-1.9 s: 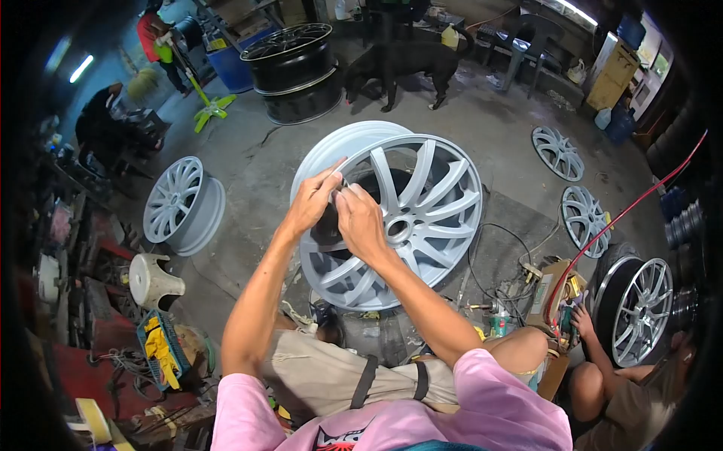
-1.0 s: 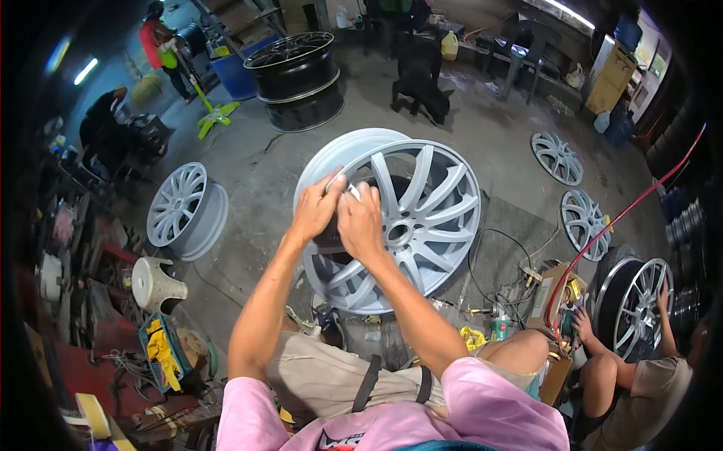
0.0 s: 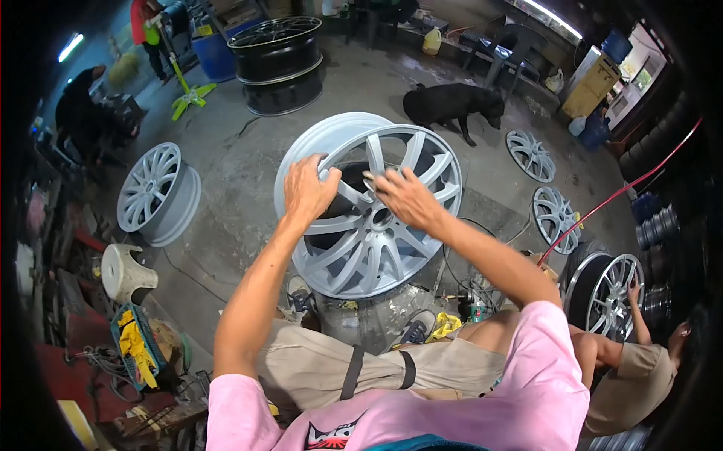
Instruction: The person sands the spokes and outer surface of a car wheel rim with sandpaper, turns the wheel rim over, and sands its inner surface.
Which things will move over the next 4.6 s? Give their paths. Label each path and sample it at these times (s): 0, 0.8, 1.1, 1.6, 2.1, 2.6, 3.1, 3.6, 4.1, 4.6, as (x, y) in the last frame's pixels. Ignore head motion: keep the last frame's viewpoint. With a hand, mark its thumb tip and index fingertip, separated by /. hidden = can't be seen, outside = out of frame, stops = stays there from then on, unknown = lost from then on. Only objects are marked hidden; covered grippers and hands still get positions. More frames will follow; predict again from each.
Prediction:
light grey multi-spoke wheel rim: (374, 209) (384, 211) (384, 211) (384, 211) (384, 211) (385, 210) (376, 208) (375, 211) (379, 211) (388, 211)
small folded piece of sandpaper: (369, 178) (418, 278) (418, 284) (454, 263) (569, 295) (559, 227) (416, 70) (342, 74) (439, 214) (434, 254)
right hand: (382, 198)/(379, 189) (413, 286)/(415, 287) (415, 289)/(419, 292) (449, 270)/(450, 273) (573, 296)/(575, 299) (559, 228)/(559, 229) (419, 101)/(426, 101) (345, 86)/(352, 82) (434, 220)/(440, 220) (432, 256)/(436, 254)

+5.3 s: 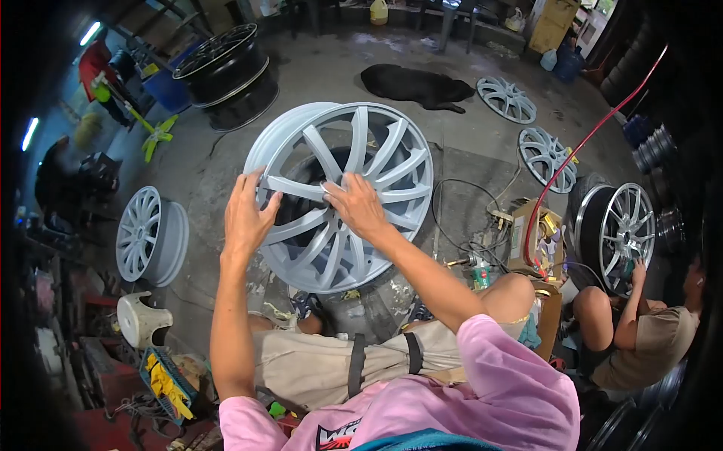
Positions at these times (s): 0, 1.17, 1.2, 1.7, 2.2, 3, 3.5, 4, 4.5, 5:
small folded piece of sandpaper: (330, 188) (292, 222) (275, 227) (273, 227) (339, 222) (284, 222) (400, 233) (382, 242) (371, 220) (349, 129)
left hand: (276, 194)/(263, 168) (262, 194)/(265, 170) (259, 192)/(265, 171) (263, 216)/(255, 233) (305, 300)/(294, 306) (299, 414)/(296, 400) (262, 248)/(250, 263) (272, 228)/(265, 233) (282, 165)/(273, 153) (282, 175)/(288, 141)
right hand: (330, 200)/(327, 184) (286, 231)/(288, 225) (282, 234)/(284, 228) (280, 236)/(282, 234) (338, 225)/(340, 227) (291, 237)/(288, 224) (400, 229)/(397, 237) (378, 244)/(381, 255) (373, 228)/(370, 221) (366, 149)/(349, 135)

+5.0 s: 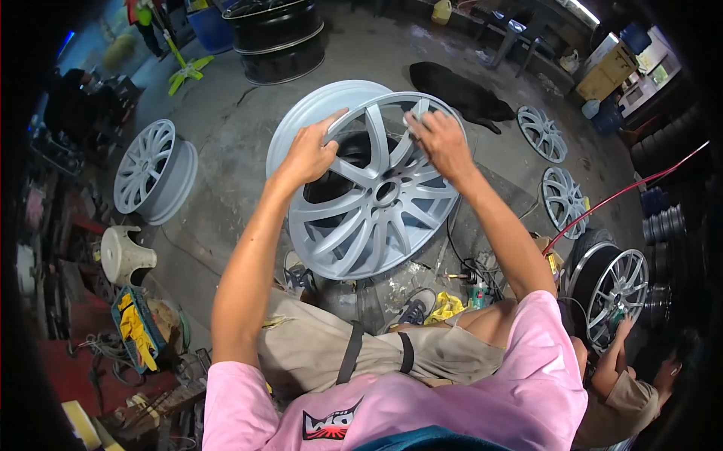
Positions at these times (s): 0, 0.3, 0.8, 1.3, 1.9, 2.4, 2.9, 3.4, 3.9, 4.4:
light grey multi-spoke wheel rim: (371, 183) (369, 183) (368, 183) (369, 183) (369, 183) (370, 184) (377, 182) (378, 182) (384, 181) (389, 181)
small folded piece of sandpaper: (409, 120) (413, 111) (407, 137) (413, 112) (397, 173) (413, 182) (371, 169) (374, 173) (363, 162) (347, 154)
left hand: (329, 144)/(345, 111) (329, 147)/(347, 113) (331, 143)/(347, 109) (329, 147)/(346, 114) (329, 146)/(344, 112) (330, 146)/(341, 114) (330, 148)/(342, 118) (329, 145)/(344, 111) (339, 134)/(346, 116) (317, 115)/(338, 122)
right hand: (419, 144)/(407, 125) (423, 138)/(411, 116) (419, 145)/(408, 124) (424, 135)/(412, 115) (404, 183)/(399, 169) (410, 190)/(408, 179) (374, 175)/(369, 170) (380, 177)/(378, 183) (359, 171)/(353, 165) (347, 163)/(343, 166)

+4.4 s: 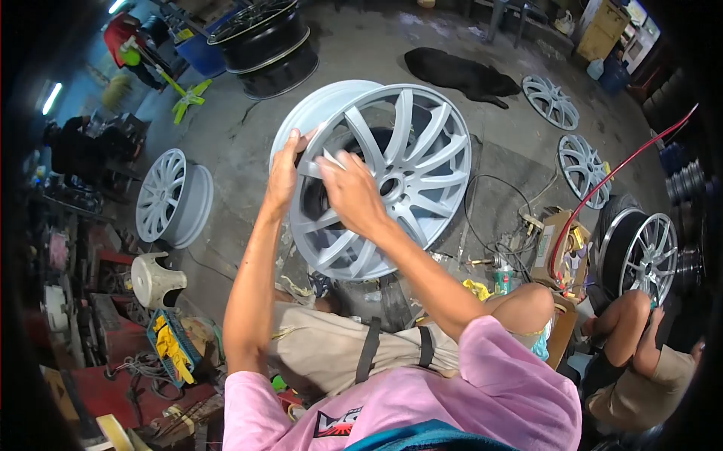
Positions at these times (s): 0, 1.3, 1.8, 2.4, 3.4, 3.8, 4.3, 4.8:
light grey multi-spoke wheel rim: (377, 179) (353, 185) (345, 190) (356, 186) (369, 188) (367, 188) (378, 182) (377, 183)
small folded piece of sandpaper: (331, 160) (361, 159) (384, 177) (343, 200) (321, 213) (408, 228) (422, 224) (388, 249)
left hand: (294, 129)/(321, 130) (362, 204)/(360, 192) (324, 175)/(320, 172) (297, 190)/(281, 206) (303, 193)/(291, 198) (303, 201)/(289, 208) (311, 236)/(301, 250) (328, 134)/(312, 134)
right hand: (331, 169)/(331, 172) (377, 169)/(366, 157) (389, 193)/(381, 174) (337, 216)/(336, 208) (327, 219)/(327, 215) (411, 226)/(412, 228) (424, 222)/(420, 230) (391, 243)/(382, 247)

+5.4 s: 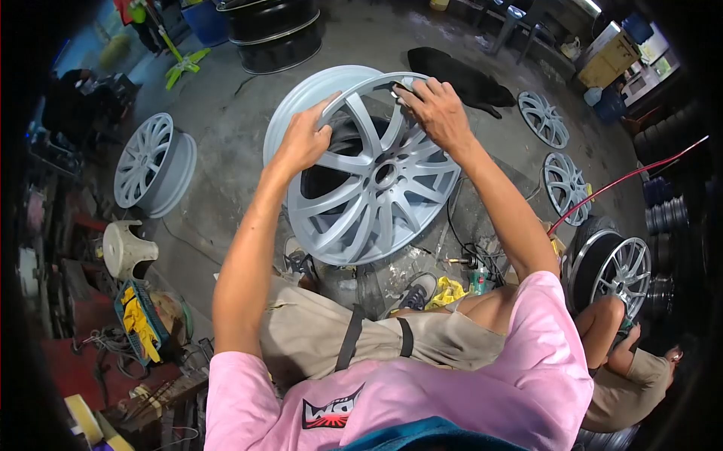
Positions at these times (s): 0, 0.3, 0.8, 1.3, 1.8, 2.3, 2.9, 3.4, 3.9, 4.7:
small folded piece of sandpaper: (399, 91) (396, 99) (390, 120) (368, 156) (373, 159) (353, 151) (332, 147) (345, 154) (365, 150) (332, 171)
left hand: (324, 130)/(338, 96) (321, 137)/(332, 108) (275, 120)/(272, 122) (274, 123)/(273, 140) (274, 122)/(275, 140) (277, 120)/(275, 133) (260, 144)/(269, 166) (310, 101)/(313, 101) (326, 123)/(322, 109) (308, 114)/(308, 106)
right hand: (411, 117)/(396, 102) (411, 123)/(396, 112) (405, 137)/(395, 129) (372, 172)/(367, 158) (374, 165)/(368, 159) (353, 159)/(347, 156) (338, 160)/(332, 156) (349, 171)/(345, 153) (376, 159)/(361, 141) (327, 183)/(327, 175)

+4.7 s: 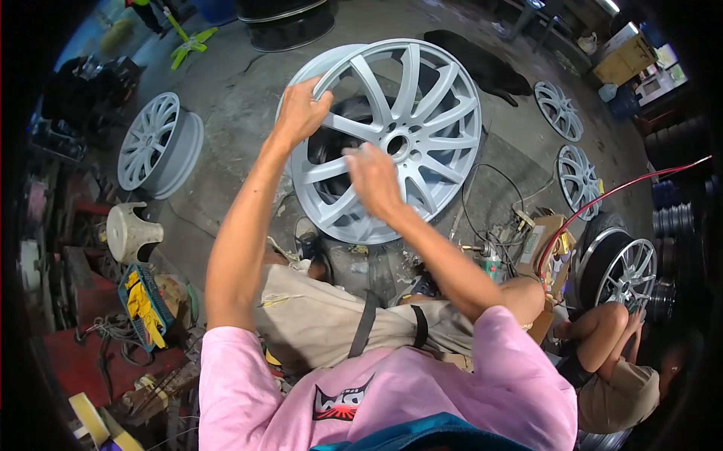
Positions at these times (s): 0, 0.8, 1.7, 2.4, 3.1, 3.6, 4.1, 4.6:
light grey multi-spoke wheel rim: (384, 141) (378, 140) (381, 138) (385, 141) (387, 140) (395, 149) (392, 150) (392, 162)
small folded piece of sandpaper: (352, 152) (358, 141) (330, 205) (397, 170) (382, 154) (458, 170) (477, 71) (476, 72)
left hand: (329, 91)/(329, 83) (330, 73)/(323, 79) (318, 92)/(312, 92) (320, 95)/(312, 96) (321, 98)/(314, 98) (348, 97)/(344, 84) (363, 99)/(358, 82) (357, 112)/(333, 117)
right hand: (347, 164)/(346, 155) (367, 150)/(357, 139) (338, 212)/(336, 203) (395, 178)/(396, 170) (374, 159)/(374, 159) (470, 168)/(452, 172) (480, 75)/(476, 77) (477, 71)/(472, 73)

